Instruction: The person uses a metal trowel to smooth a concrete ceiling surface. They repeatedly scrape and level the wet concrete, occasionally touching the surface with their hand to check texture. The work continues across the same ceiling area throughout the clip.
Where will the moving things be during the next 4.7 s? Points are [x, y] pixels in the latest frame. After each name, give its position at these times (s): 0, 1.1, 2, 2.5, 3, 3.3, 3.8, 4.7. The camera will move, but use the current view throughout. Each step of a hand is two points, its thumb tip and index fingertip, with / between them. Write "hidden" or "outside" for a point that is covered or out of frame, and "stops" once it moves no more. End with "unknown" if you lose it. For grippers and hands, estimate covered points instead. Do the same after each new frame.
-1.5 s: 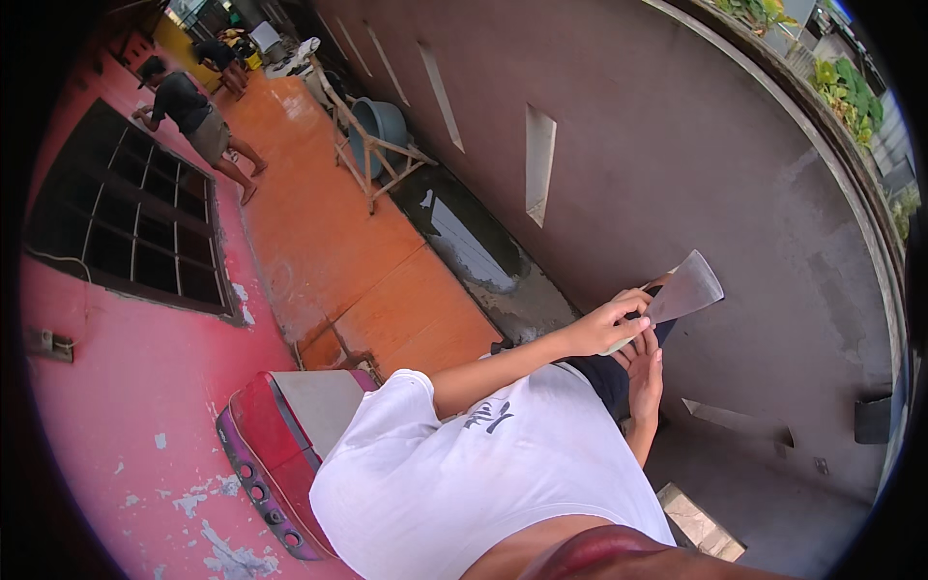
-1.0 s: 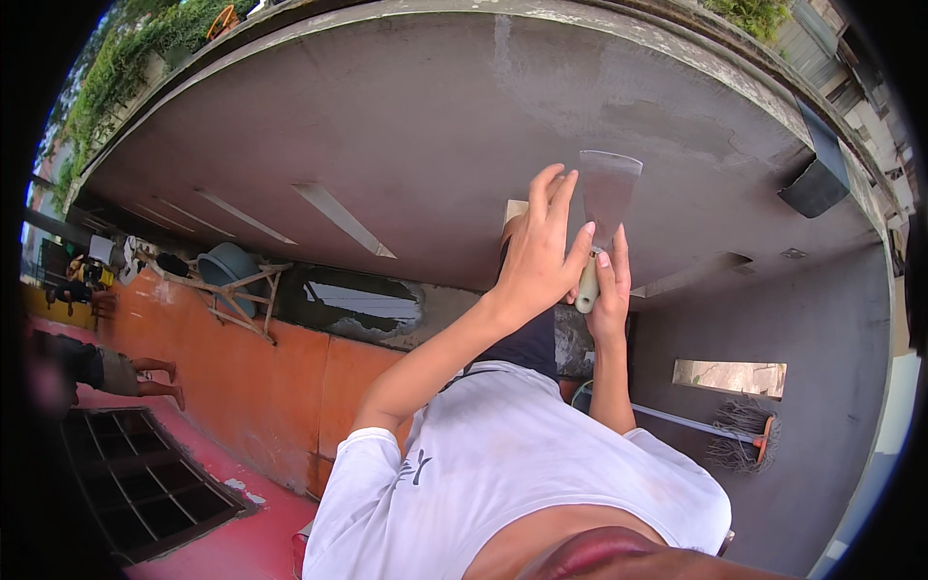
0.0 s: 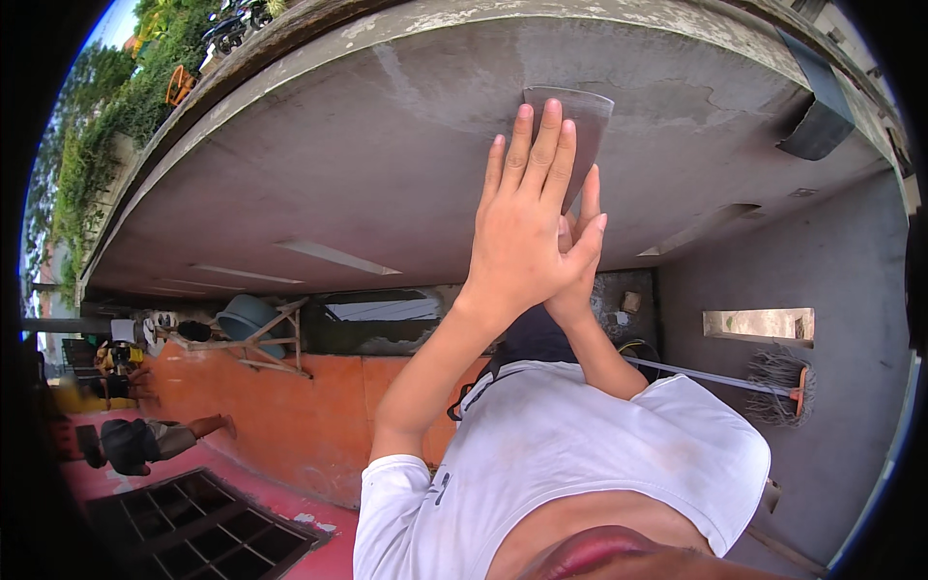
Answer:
metal scraper with cream handle: [581, 157] [574, 160] [586, 134] [577, 162] [580, 163] [583, 152] [587, 154] [584, 124]
left hand: [593, 222]/[567, 122] [601, 222]/[566, 111] [610, 192]/[574, 69] [598, 221]/[564, 109] [601, 224]/[564, 110] [608, 214]/[569, 96] [614, 214]/[573, 98] [604, 170]/[580, 59]
right hand: [560, 219]/[588, 169] [554, 212]/[588, 164] [568, 191]/[600, 131] [560, 209]/[594, 161] [564, 214]/[597, 164] [564, 201]/[596, 153] [581, 194]/[613, 150] [563, 189]/[601, 132]

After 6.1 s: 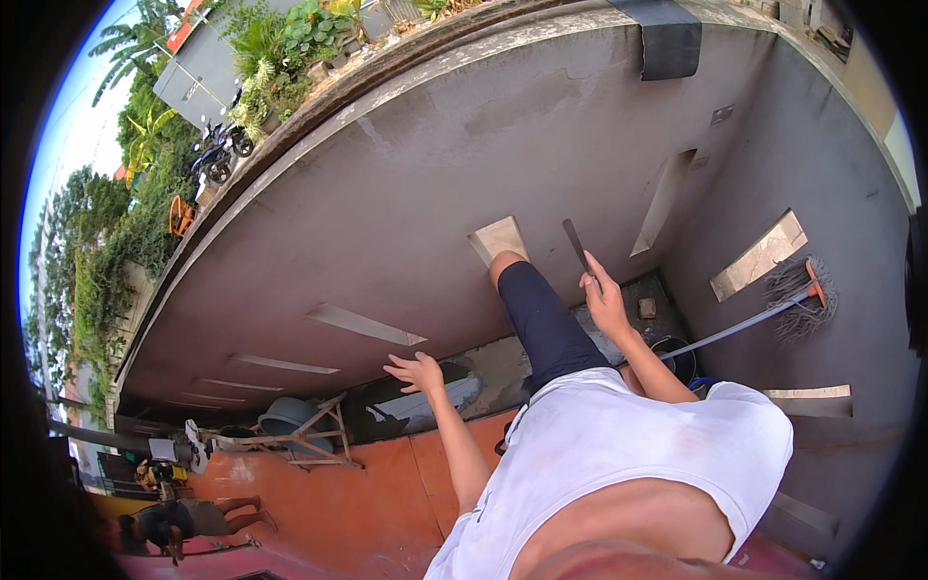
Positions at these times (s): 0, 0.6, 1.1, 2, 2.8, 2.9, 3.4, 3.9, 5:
metal scraper with cream handle: [580, 252] [475, 336] [476, 288] [498, 206] [486, 201] [483, 212] [482, 217] [466, 216] [478, 200]
left hand: [417, 354]/[394, 365] [507, 337]/[519, 321] [506, 325]/[515, 310] [514, 248]/[504, 221] [495, 254]/[484, 220] [485, 268]/[477, 229] [463, 274]/[467, 227] [443, 279]/[457, 230] [447, 269]/[480, 231]
right hand: [585, 284]/[583, 256] [493, 348]/[481, 337] [494, 300]/[489, 294] [461, 187]/[473, 191] [456, 185]/[466, 189] [457, 196]/[466, 201] [454, 203]/[463, 210] [437, 199]/[442, 208] [447, 184]/[453, 195]

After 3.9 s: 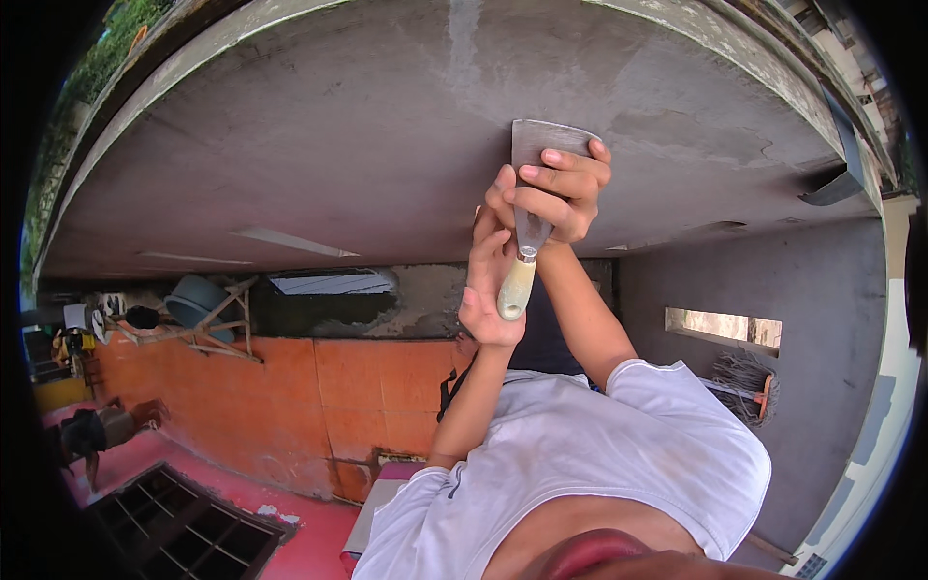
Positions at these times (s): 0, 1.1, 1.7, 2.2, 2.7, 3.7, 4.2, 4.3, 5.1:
metal scraper with cream handle: [532, 223] [573, 226] [571, 225] [588, 215] [592, 222] [596, 227] [600, 217] [599, 221] [587, 214]
left hand: [459, 299]/[503, 227] [483, 311]/[549, 266] [445, 304]/[522, 259] [453, 300]/[534, 253] [473, 309]/[545, 255] [487, 312]/[556, 258] [479, 309]/[548, 253] [480, 313]/[548, 256] [452, 295]/[520, 243]
right hand: [496, 170]/[506, 201] [534, 169]/[544, 202] [540, 158]/[547, 196] [558, 144]/[565, 190] [561, 152]/[569, 190] [563, 157]/[566, 191] [565, 151]/[567, 184] [564, 155]/[566, 188] [565, 140]/[562, 182]

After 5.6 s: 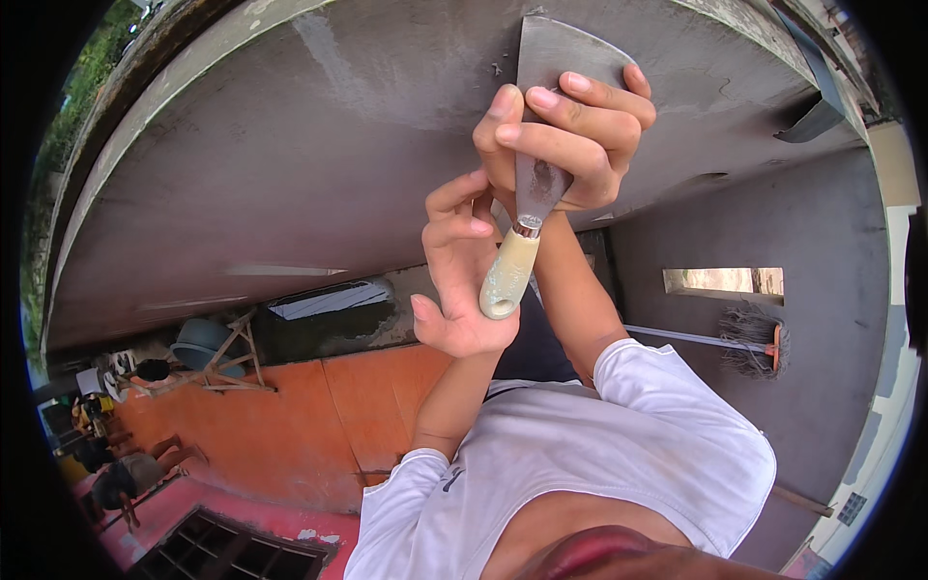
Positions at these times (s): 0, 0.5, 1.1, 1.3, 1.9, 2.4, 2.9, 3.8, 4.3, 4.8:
metal scraper with cream handle: [541, 177] [529, 202] [537, 196] [544, 178] [551, 154] [556, 150] [541, 188] [536, 187] [534, 189] [537, 175]
left hand: [405, 310]/[479, 227] [412, 309]/[473, 241] [410, 313]/[478, 243] [404, 310]/[484, 243] [384, 301]/[481, 233] [397, 294]/[495, 233] [417, 300]/[496, 252] [407, 293]/[480, 258] [398, 302]/[478, 262] [395, 297]/[481, 259]
right hand: [484, 105]/[489, 143] [478, 124]/[482, 175] [481, 117]/[482, 158] [489, 95]/[494, 152] [491, 68]/[486, 109] [491, 63]/[496, 112] [495, 120]/[490, 160] [487, 113]/[479, 156] [481, 111]/[476, 149] [475, 95]/[480, 135]

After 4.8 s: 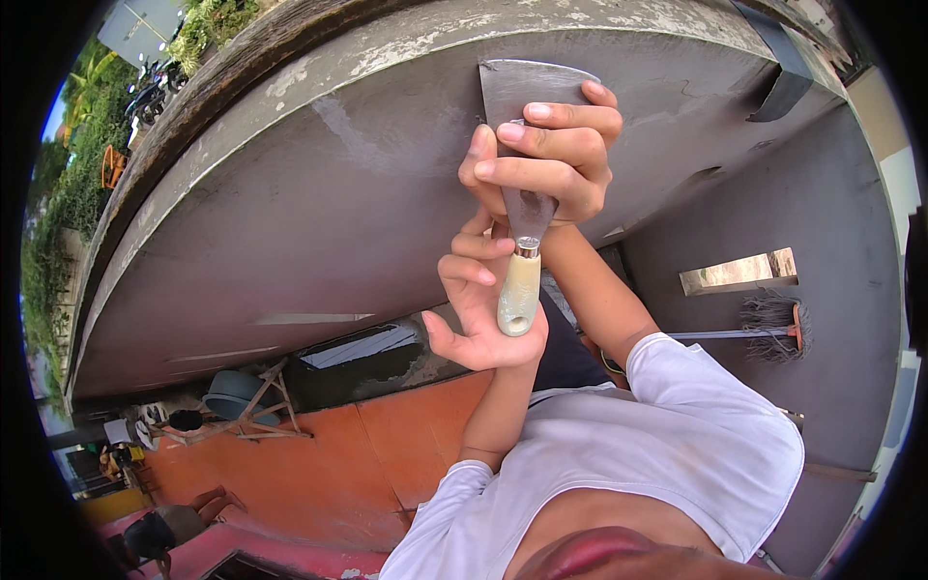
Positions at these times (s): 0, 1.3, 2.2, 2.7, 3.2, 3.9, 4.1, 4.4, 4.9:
metal scraper with cream handle: [529, 203] [519, 211] [525, 216] [526, 202] [467, 276] [384, 421] [390, 434] [394, 428] [451, 390]
left hand: [423, 324]/[493, 282] [421, 329]/[487, 294] [430, 339]/[498, 298] [426, 329]/[489, 288] [492, 314]/[497, 299] [409, 429]/[416, 416] [415, 442]/[419, 427] [419, 445]/[424, 426] [473, 422]/[464, 400]
right hand: [467, 143]/[476, 177] [459, 160]/[464, 191] [461, 149]/[469, 185] [459, 139]/[468, 174] [425, 263]/[422, 272] [410, 305]/[370, 297] [426, 305]/[384, 302] [580, 173]/[579, 140] [538, 318]/[558, 290]

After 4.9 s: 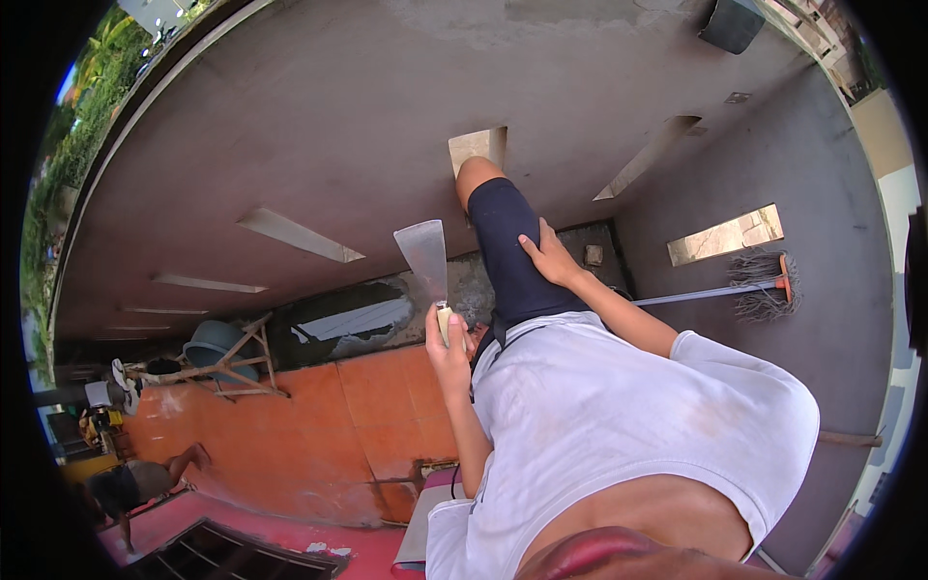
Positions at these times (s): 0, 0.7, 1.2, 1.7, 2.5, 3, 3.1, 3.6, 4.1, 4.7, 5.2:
metal scraper with cream handle: [432, 280] [511, 133] [510, 127] [497, 125] [505, 86] [501, 83] [502, 70] [515, 82] [508, 74] [513, 77] [515, 67]
left hand: [451, 315]/[445, 297] [517, 180]/[504, 165] [515, 171]/[505, 158] [502, 168]/[493, 156] [512, 137]/[500, 125] [507, 128]/[497, 118] [507, 119]/[496, 108] [523, 134]/[515, 124] [520, 125]/[512, 112] [522, 120]/[517, 116] [525, 119]/[517, 107]
right hand: [525, 236]/[545, 219] [511, 113]/[498, 120] [511, 107]/[499, 109] [499, 107]/[487, 109] [504, 56]/[492, 68] [501, 48]/[489, 59] [503, 35]/[490, 48] [510, 45]/[499, 60] [504, 33]/[495, 51] [507, 39]/[499, 55] [508, 27]/[499, 47]

